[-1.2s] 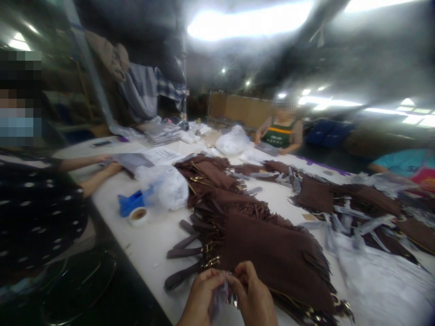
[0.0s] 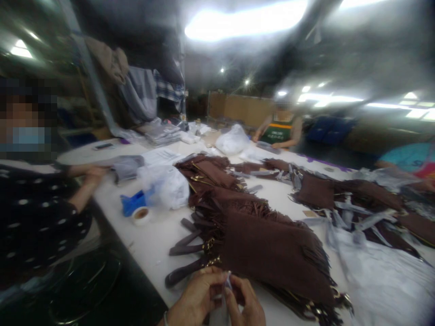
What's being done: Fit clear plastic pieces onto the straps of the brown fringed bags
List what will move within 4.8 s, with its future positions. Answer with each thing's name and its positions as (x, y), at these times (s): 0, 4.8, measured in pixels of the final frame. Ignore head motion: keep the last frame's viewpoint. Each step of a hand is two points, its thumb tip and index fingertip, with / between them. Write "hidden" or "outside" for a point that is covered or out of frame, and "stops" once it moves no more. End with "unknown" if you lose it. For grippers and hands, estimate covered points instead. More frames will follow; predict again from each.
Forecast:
short strap in clear plastic sleeve: (223, 297) (232, 296)
left hand: (227, 275)/(220, 276) outside
right hand: (227, 287)/(226, 279) outside

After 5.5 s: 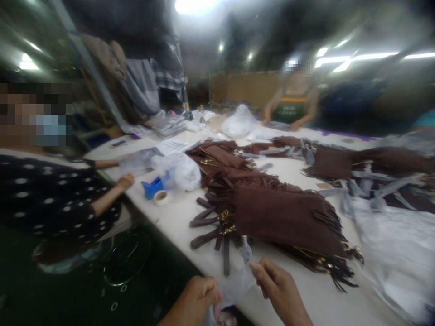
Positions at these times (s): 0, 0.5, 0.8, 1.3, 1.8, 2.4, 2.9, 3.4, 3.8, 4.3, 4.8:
clear plastic sleeve: (235, 287) (213, 278) (192, 277) (178, 273) (164, 281) (171, 276) (184, 281) (192, 273) (211, 261) (222, 252) (223, 250)
brown wrist strap with gold clasp: (205, 239) (205, 239) (205, 239) (200, 244) (200, 253) (204, 253) (208, 257) (209, 259) (214, 261) (222, 257) (223, 256)
left hand: (227, 288)/(220, 309) (213, 270)/(211, 275) (199, 262)/(197, 272) (179, 266)/(179, 275) (165, 276)/(167, 283) (172, 270)/(175, 275) (187, 268)/(194, 268) (195, 267)/(193, 273) (215, 252)/(215, 256) (228, 234)/(228, 238) (229, 234)/(228, 239)
right hand: (253, 264)/(262, 286) (219, 258)/(224, 276) (218, 231)/(222, 231) (211, 231)/(212, 233) (190, 246)/(194, 245) (189, 251)/(194, 247) (196, 257)/(198, 254) (231, 233)/(229, 232) (231, 234)/(229, 232) (238, 239)/(234, 236) (233, 244)/(231, 246)

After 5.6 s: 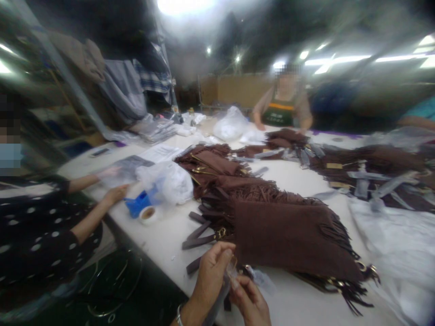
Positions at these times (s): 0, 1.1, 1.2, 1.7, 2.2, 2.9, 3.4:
clear plastic sleeve: (224, 290) (219, 294) (220, 294) (219, 288) (225, 287) (227, 287) (233, 295)
brown wrist strap with gold clasp: (223, 292) (219, 295) (220, 295) (219, 290) (223, 291) (225, 294) (231, 299)
left hand: (231, 249)/(234, 248) (236, 246)/(236, 258) (237, 246)/(236, 256) (241, 236)/(237, 241) (226, 270)/(225, 271) (229, 263)/(226, 266) (231, 271)/(234, 275)
right hand: (235, 281)/(232, 282) (238, 272)/(236, 270) (237, 272)/(236, 269) (236, 266)/(235, 261) (236, 265)/(235, 262) (236, 276)/(234, 272) (238, 273)/(238, 272)

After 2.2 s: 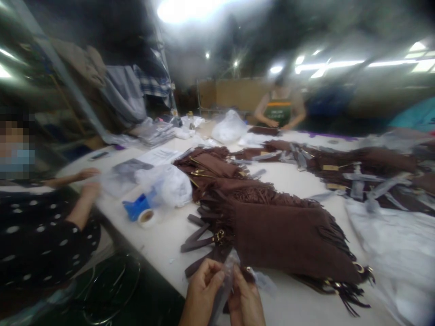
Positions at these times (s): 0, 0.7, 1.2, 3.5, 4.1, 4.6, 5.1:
clear plastic sleeve: (223, 288) (225, 288) (232, 296) hidden hidden (222, 298) (221, 293)
brown wrist strap with gold clasp: (222, 292) (223, 295) (230, 300) hidden hidden (221, 302) (219, 298)
left hand: (225, 272)/(224, 272) (228, 265)/(225, 267) (230, 272)/(233, 277) unknown
right hand: (234, 266)/(234, 264) (234, 277)/(233, 274) (236, 274)/(236, 274) outside unknown

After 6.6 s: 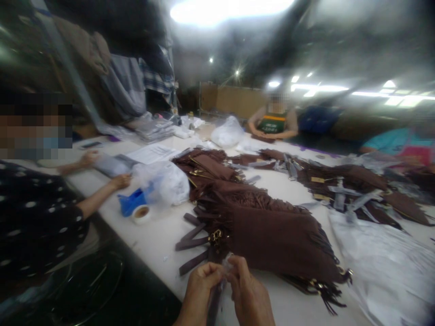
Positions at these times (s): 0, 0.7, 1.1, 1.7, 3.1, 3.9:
right hand: (233, 273)/(229, 263) (233, 279)/(229, 262) (235, 282)/(225, 270) (235, 281)/(230, 278) (231, 270)/(227, 279) (229, 271)/(226, 275)

